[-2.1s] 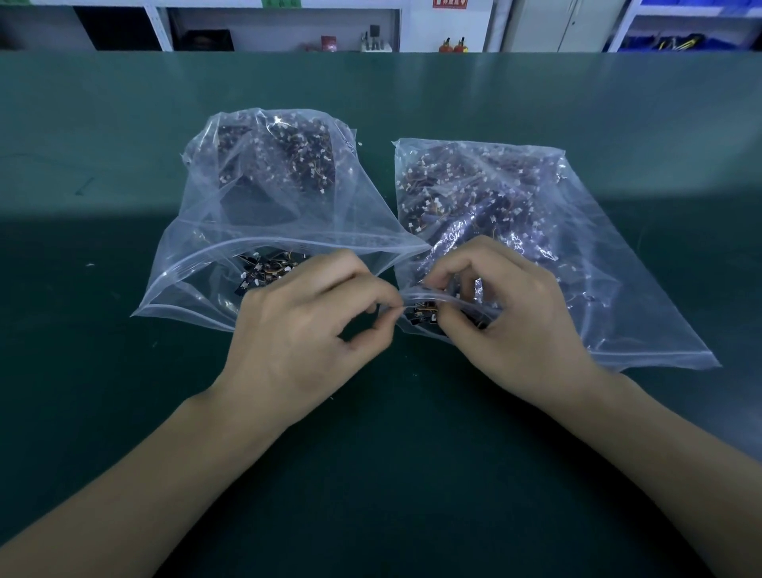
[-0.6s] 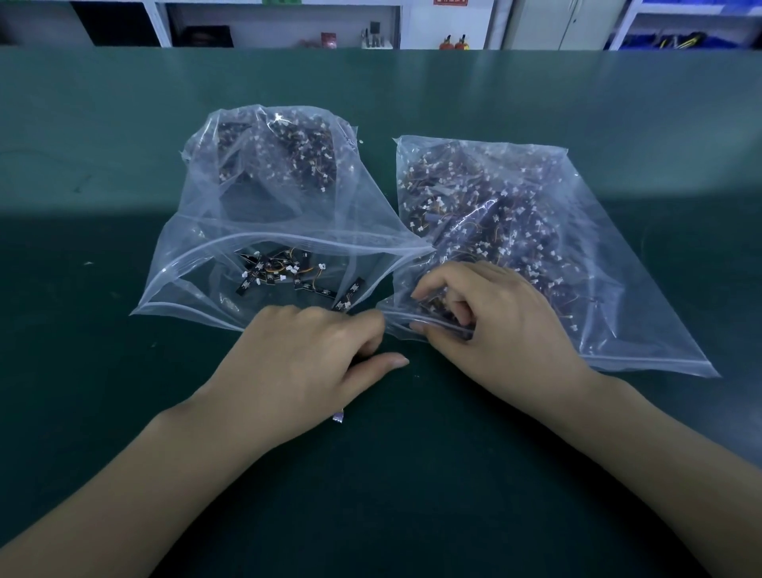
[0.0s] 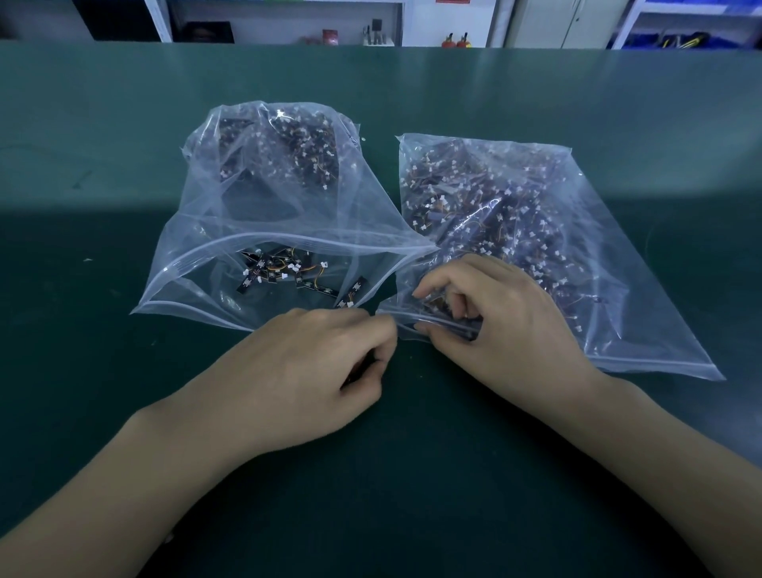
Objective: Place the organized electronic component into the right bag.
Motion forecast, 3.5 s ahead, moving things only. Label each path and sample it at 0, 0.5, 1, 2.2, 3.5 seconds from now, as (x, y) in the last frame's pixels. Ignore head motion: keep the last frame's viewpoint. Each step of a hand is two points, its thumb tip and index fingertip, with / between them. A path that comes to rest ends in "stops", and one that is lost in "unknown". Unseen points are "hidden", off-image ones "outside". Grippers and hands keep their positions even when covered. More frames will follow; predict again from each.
black strip component with wire and white plug: (366, 366) (387, 324) (402, 317) (403, 313) (405, 311)
left hand: (383, 365)/(378, 364) (393, 301)/(387, 287) (398, 300)/(390, 296) (389, 305)/(381, 320) (402, 291)/(391, 298)
right hand: (430, 327)/(424, 300) (421, 331)/(414, 309) (418, 305)/(424, 315) (420, 301)/(423, 310) (456, 283)/(441, 267)

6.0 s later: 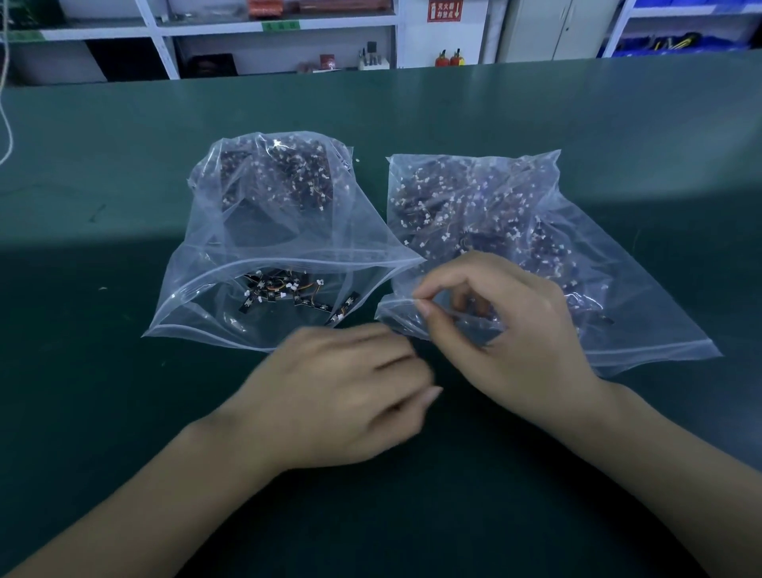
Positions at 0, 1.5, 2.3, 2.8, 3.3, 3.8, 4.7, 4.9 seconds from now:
black strip component with wire and white plug: (343, 307) (376, 302) (390, 317) (391, 318) (388, 310) (380, 323) (415, 332) (414, 334)
left hand: (416, 361)/(400, 380) (351, 307)/(352, 312) (369, 315)/(367, 330) (368, 317)/(366, 332) (365, 312)/(368, 317) (367, 316)/(379, 308) (405, 336)/(400, 347) (404, 326)/(403, 342)
right hand: (431, 299)/(427, 297) (419, 298)/(412, 278) (412, 314)/(412, 323) (411, 313)/(411, 322) (408, 324)/(410, 311) (436, 317)/(420, 291) (425, 321)/(411, 297) (426, 320)/(411, 296)

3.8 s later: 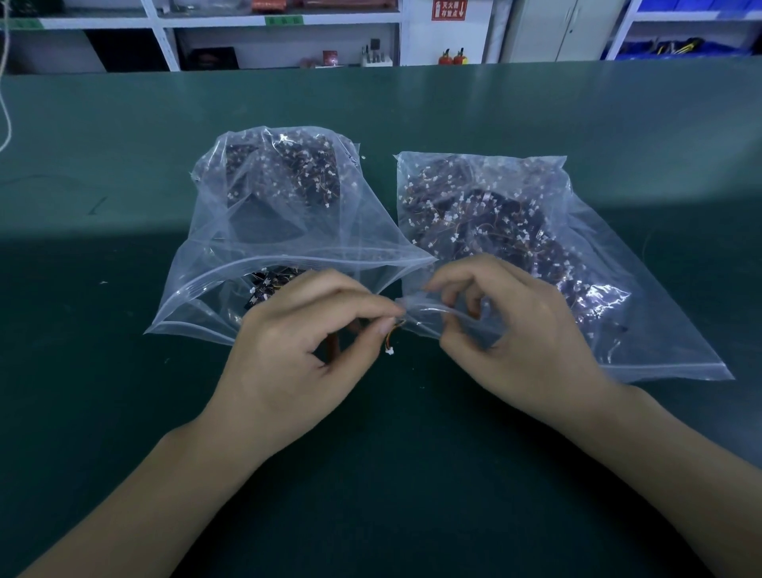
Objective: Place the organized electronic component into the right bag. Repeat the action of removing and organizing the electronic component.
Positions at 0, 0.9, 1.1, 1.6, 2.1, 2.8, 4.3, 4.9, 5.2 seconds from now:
black strip component with wire and white plug: (393, 324) (427, 334) (427, 336) hidden hidden hidden hidden hidden hidden
left hand: (379, 317)/(391, 309) (417, 338)/(410, 348) (416, 328)/(413, 344) (454, 384)/(449, 357) (425, 336)/(398, 360) (322, 315)/(326, 316) (328, 314)/(333, 297) (372, 302)/(372, 292) (378, 311)/(384, 298)
right hand: (447, 318)/(433, 292) (437, 322)/(424, 298) (437, 322)/(424, 297) (444, 315)/(428, 291) (445, 315)/(431, 295) (444, 335)/(423, 321) (414, 337)/(421, 329) (439, 291)/(437, 302) (427, 303)/(425, 309)

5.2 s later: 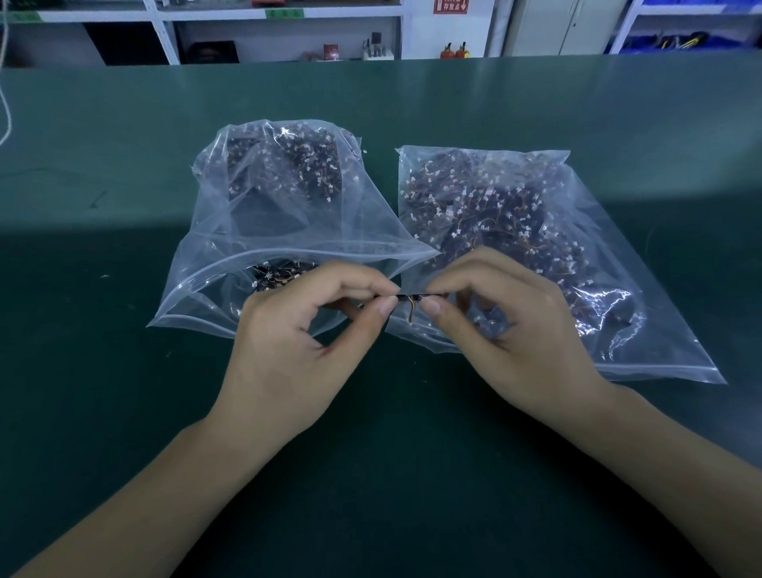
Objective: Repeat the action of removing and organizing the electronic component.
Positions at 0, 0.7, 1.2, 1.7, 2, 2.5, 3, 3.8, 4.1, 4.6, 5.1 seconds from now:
black strip component with wire and white plug: (410, 299) (412, 310) (410, 315) (415, 313) (415, 307) hidden hidden hidden hidden hidden hidden
black strip component with wire and white plug: hidden hidden hidden hidden hidden hidden hidden (335, 285) (380, 289) (414, 308) (413, 303)
left hand: (382, 303)/(387, 290) (384, 307)/(387, 311) (384, 311)/(387, 317) (391, 308)/(396, 307) (382, 302)/(387, 295) (394, 332)/(399, 339) (363, 288)/(337, 323) (322, 278)/(329, 275) (366, 284)/(366, 282) (397, 308)/(399, 296) (385, 303)/(383, 316)
right hand: (430, 296)/(429, 302) (429, 310)/(430, 316) (426, 320)/(430, 323) (452, 313)/(435, 291) (444, 294)/(442, 282) (440, 308)/(433, 304) (449, 321)/(435, 309) (436, 323)/(429, 305) (429, 306)/(421, 287) (422, 313)/(421, 310) (427, 303)/(424, 306)

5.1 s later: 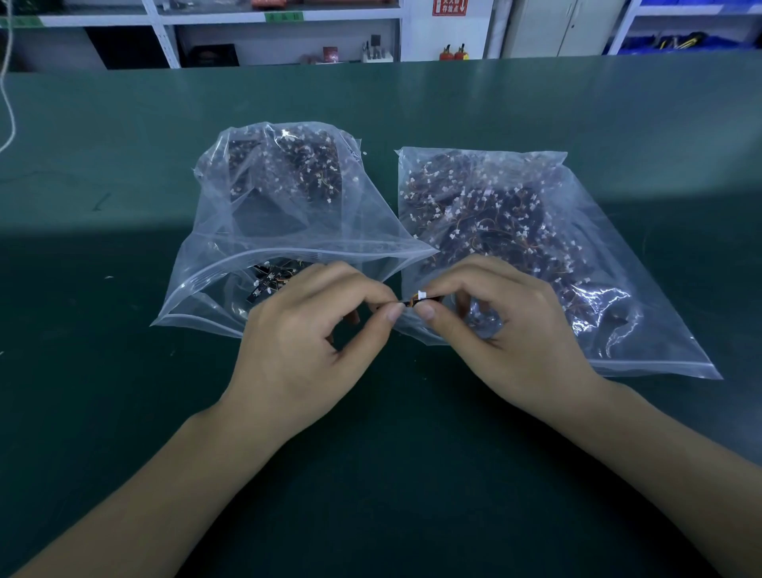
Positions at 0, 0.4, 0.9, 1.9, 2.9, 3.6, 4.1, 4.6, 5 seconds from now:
black strip component with wire and white plug: (413, 301) (413, 302) (414, 302) (424, 322) (434, 325) hidden hidden hidden hidden
black strip component with wire and white plug: hidden hidden hidden hidden hidden hidden (354, 279) (369, 297) (383, 315)
left hand: (386, 302)/(383, 315) (387, 301)/(384, 316) (387, 302)/(384, 315) (390, 310)/(399, 303) (423, 321)/(426, 328) (312, 286)/(304, 255) (344, 297)/(353, 295) (374, 292)/(378, 267) (402, 317)/(404, 297)
right hand: (426, 301)/(424, 305) (426, 308)/(427, 311) (427, 305)/(427, 311) (453, 302)/(452, 296) (443, 317)/(444, 319) (449, 318)/(446, 318) (448, 318)/(445, 320) (431, 333)/(436, 312) (423, 309)/(423, 311)

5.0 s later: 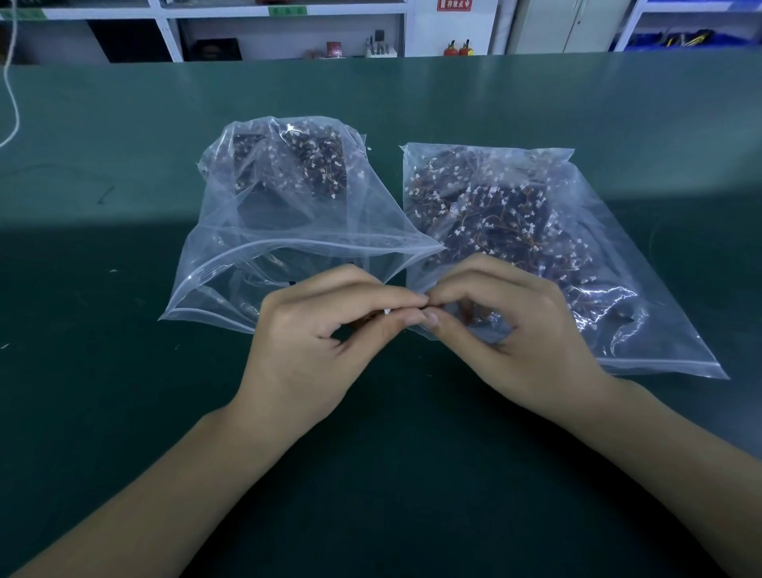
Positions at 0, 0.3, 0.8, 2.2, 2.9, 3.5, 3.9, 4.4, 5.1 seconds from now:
black strip component with wire and white plug: (388, 311) (386, 310) (416, 291) (417, 296) (415, 304) (436, 302) hidden hidden hidden
left hand: (407, 313)/(409, 293) (405, 307)/(407, 285) (404, 298)/(390, 292) (401, 304)/(388, 305) (376, 302)/(383, 307) (401, 295)/(405, 306) (430, 329)/(418, 325) (375, 289)/(352, 318) (337, 296)/(324, 300)
right hand: (428, 306)/(428, 307) (421, 315)/(428, 310) (435, 299)/(437, 296) (435, 300)/(436, 299) (452, 308)/(442, 282) (452, 298)/(446, 279) (444, 304)/(436, 287) (448, 300)/(440, 290) (449, 302)/(441, 297)

